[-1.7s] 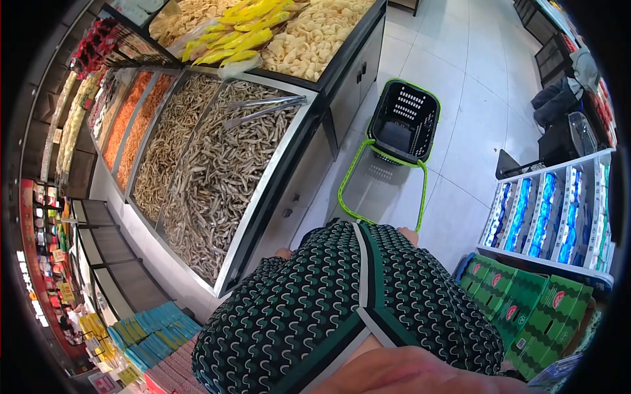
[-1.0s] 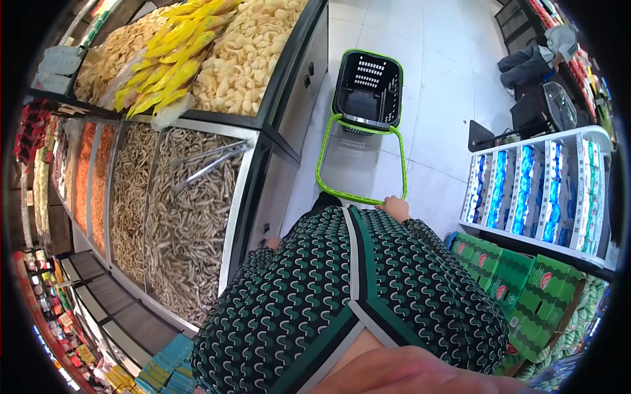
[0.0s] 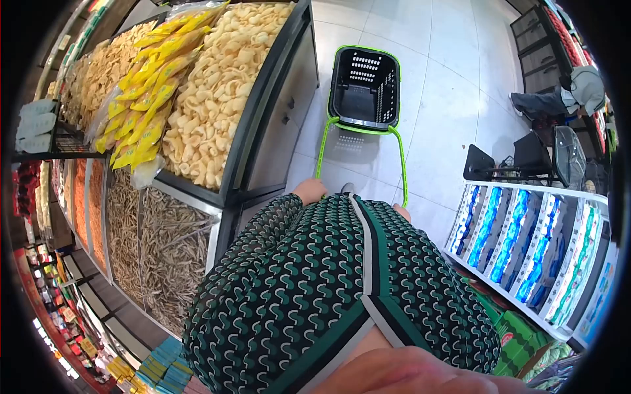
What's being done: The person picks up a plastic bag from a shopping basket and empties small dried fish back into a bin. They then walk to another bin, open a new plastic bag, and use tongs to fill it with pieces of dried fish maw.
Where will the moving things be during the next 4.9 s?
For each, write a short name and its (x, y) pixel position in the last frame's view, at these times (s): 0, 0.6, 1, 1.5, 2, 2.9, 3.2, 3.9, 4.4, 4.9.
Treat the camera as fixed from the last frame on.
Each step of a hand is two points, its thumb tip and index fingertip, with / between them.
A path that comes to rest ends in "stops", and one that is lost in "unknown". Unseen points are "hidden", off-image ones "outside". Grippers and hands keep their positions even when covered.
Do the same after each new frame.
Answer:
black shopping basket with green handle: (364, 92) (376, 61) (372, 37) (356, 13) (360, 1) outside outside (276, 0) outside (271, 5)
left hand: (321, 196)/(321, 195) (352, 156)/(352, 152) (374, 122)/(369, 117) (377, 87)/(371, 89) (403, 57)/(400, 60) (373, 22)/(367, 28) (366, 16)/(358, 24) (351, 15)/(346, 20) (360, 18)/(358, 27) (362, 47)/(364, 54)
right hand: (389, 213)/(392, 213) (412, 169)/(420, 166) (431, 128)/(438, 125) (426, 89)/(431, 88) (441, 50)/(443, 48) (398, 12)/(398, 11) (387, 8)/(387, 6) (366, 7)/(364, 5) (364, 16)/(364, 16) (351, 25)/(356, 28)

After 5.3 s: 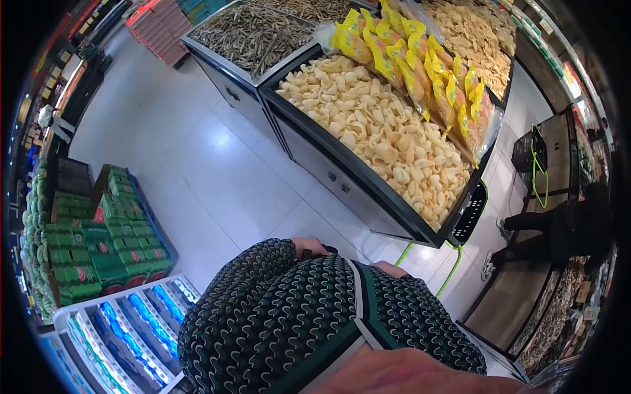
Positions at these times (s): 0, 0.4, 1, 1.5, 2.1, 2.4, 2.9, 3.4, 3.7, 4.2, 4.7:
clear plastic bag: (492, 133) (492, 133) (492, 133) (492, 133) (492, 133) (491, 131) (498, 129) (422, 87) (378, 88) (329, 52) (319, 63)
left hand: (331, 249)/(330, 256) (320, 240)/(320, 243) (302, 189)/(303, 193) (289, 143)/(288, 153) (337, 150)/(329, 166) (327, 151)/(319, 161) (325, 139)/(321, 143) (376, 64)/(377, 60) (351, 56)/(369, 65) (302, 37)/(312, 39) (278, 53)/(285, 58)
right hand: (369, 263)/(365, 269) (343, 238)/(342, 242) (342, 183)/(336, 190) (321, 163)/(321, 170) (482, 152)/(484, 157) (488, 137)/(492, 148) (499, 136)/(500, 137) (450, 136)/(436, 113) (421, 134)/(402, 97) (391, 90)/(419, 73) (358, 49)/(354, 47)

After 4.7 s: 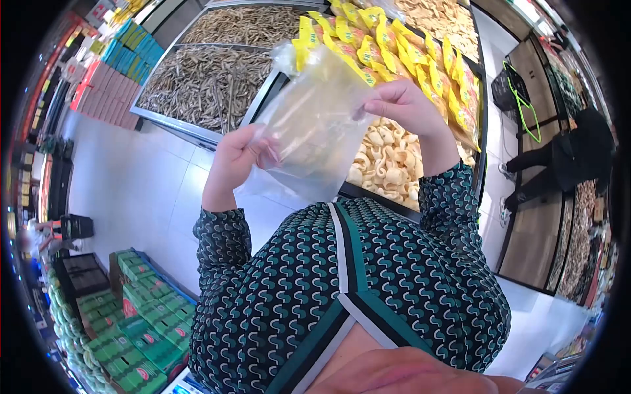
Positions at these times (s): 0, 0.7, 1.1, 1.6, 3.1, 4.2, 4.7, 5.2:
clear plastic bag: (314, 128) (308, 137) (296, 160) (302, 179) (137, 226) (197, 205) (198, 214) (194, 207)
left hand: (265, 141)/(275, 143) (285, 134)/(266, 124) (297, 159)/(301, 160) (271, 191)/(269, 193) (132, 261)/(126, 263) (183, 232)/(184, 231) (179, 232)/(183, 239) (182, 219)/(184, 209)
right hand: (367, 114)/(358, 107) (336, 142)/(351, 136) (315, 173)/(333, 171) (323, 143)/(319, 141) (182, 192)/(174, 187) (211, 176)/(208, 173) (200, 186)/(208, 198) (185, 174)/(193, 181)

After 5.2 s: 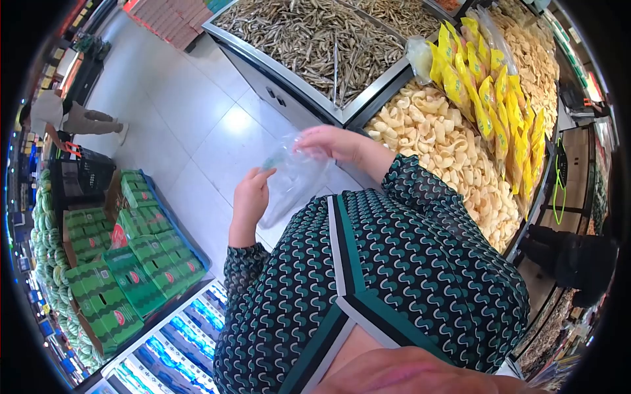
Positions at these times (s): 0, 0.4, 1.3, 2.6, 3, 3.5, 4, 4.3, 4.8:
clear plastic bag: (294, 177) (273, 183) (341, 144) (422, 168) (433, 170) (426, 155) (414, 146) (409, 142) (395, 127)
metal tongs: (338, 72) (338, 72) (380, 123) (471, 183) (474, 186) (490, 202) (471, 155) (480, 142) (486, 150)
left hand: (266, 183)/(272, 172) (257, 203)/(251, 183) (323, 164)/(316, 131) (408, 174)/(401, 138) (417, 169)/(416, 135) (412, 147)/(412, 115) (396, 138)/(395, 107) (386, 132)/(379, 100) (401, 129)/(393, 94)
right hand: (298, 135)/(300, 145) (329, 87)/(353, 69) (365, 169)/(362, 159) (473, 213)/(474, 207) (478, 209)/(474, 202) (484, 229)/(487, 222) (488, 183)/(494, 164) (500, 159)/(499, 142) (502, 182)/(505, 164)

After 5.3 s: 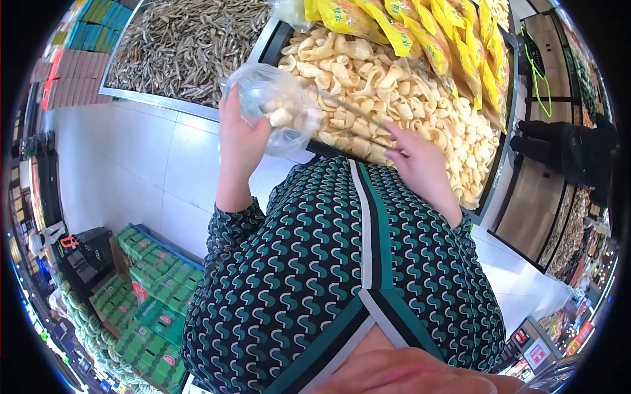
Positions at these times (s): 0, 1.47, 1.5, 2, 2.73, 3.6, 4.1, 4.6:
clear plastic bag: (273, 108) (263, 105) stops
metal tongs: (353, 123) (386, 97) (387, 94) (372, 90) (365, 103) (327, 127) (386, 85) (382, 79)
piece of dried fish maw: (281, 117) (273, 112) (274, 112) (269, 113) (271, 111) hidden hidden hidden
left hand: (258, 118)/(237, 83) (256, 114)/(231, 82) (256, 114)/(231, 82) (250, 119)/(225, 88) (247, 122)/(222, 91) stops
right hand: (389, 155)/(386, 127) (401, 136)/(401, 126) (401, 134)/(400, 125) (383, 114)/(381, 111) (390, 146)/(398, 128) (372, 163)/(371, 138) (406, 127)/(413, 109) (402, 113)/(412, 101)

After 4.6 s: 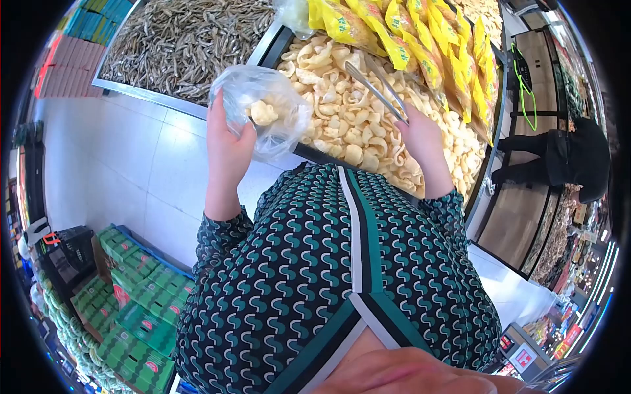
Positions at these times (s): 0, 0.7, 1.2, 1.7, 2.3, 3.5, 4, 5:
clear plastic bag: (263, 109) (264, 109) (268, 115) (282, 115) (293, 118) (280, 114) stops
metal tongs: (380, 91) (341, 128) (416, 142) (413, 151) (327, 138) (383, 126) (362, 133) (393, 127)
piece of dried fish maw: hidden hidden hidden (378, 112) (280, 109) hidden hidden hidden
left hand: (245, 125)/(222, 89) (253, 120)/(231, 85) (253, 124)/(233, 89) (263, 121)/(247, 79) (278, 126)/(266, 79) (267, 121)/(244, 79) (266, 118)/(243, 77) (261, 126)/(238, 85)
right hand: (397, 124)/(407, 113) (372, 169)/(366, 153) (426, 181)/(429, 167) (423, 188)/(420, 180) (364, 175)/(366, 162) (396, 164)/(395, 155) (382, 166)/(384, 156) (410, 174)/(417, 155)

